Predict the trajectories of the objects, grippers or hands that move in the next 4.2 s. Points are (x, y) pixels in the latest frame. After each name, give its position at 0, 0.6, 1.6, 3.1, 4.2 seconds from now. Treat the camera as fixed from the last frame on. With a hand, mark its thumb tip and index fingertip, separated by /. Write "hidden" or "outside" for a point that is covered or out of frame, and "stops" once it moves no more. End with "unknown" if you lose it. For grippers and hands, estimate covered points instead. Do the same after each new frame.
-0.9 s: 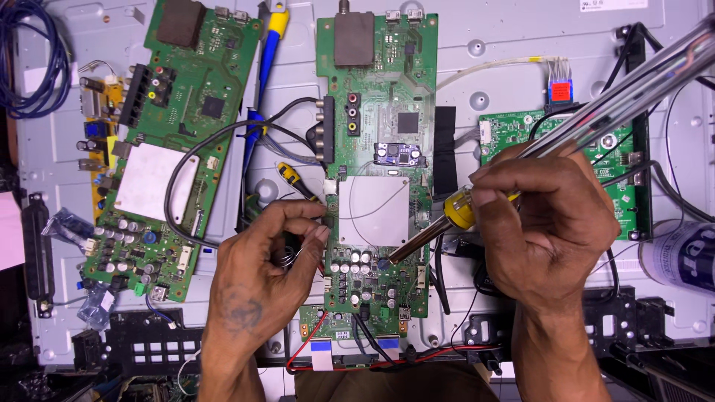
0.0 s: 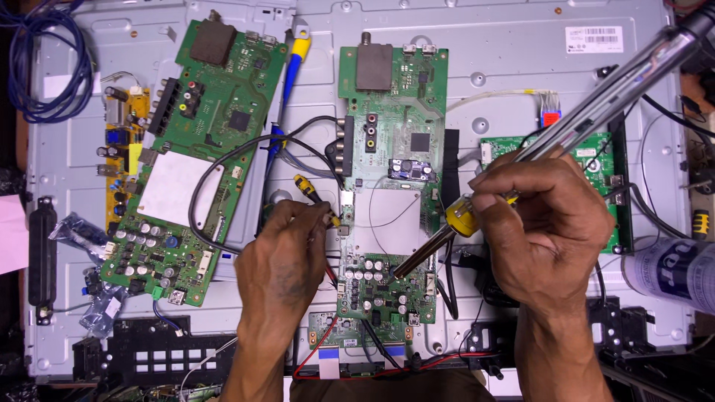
soldering iron with clear handle and yellow collar: (547, 143) (553, 171) (543, 195) (451, 218) (518, 172)
thin silver solder wire: hidden (315, 281) (341, 288) (363, 285) (340, 303)
left hand: (319, 228)/(326, 209) (347, 265)/(358, 255) (371, 278)/(368, 278) (392, 271)/(390, 277) (346, 301)/(346, 296)
right hand: (488, 191)/(486, 191) (493, 218)/(492, 214) (476, 241)/(479, 239) (414, 283)/(413, 278) (463, 215)/(471, 214)

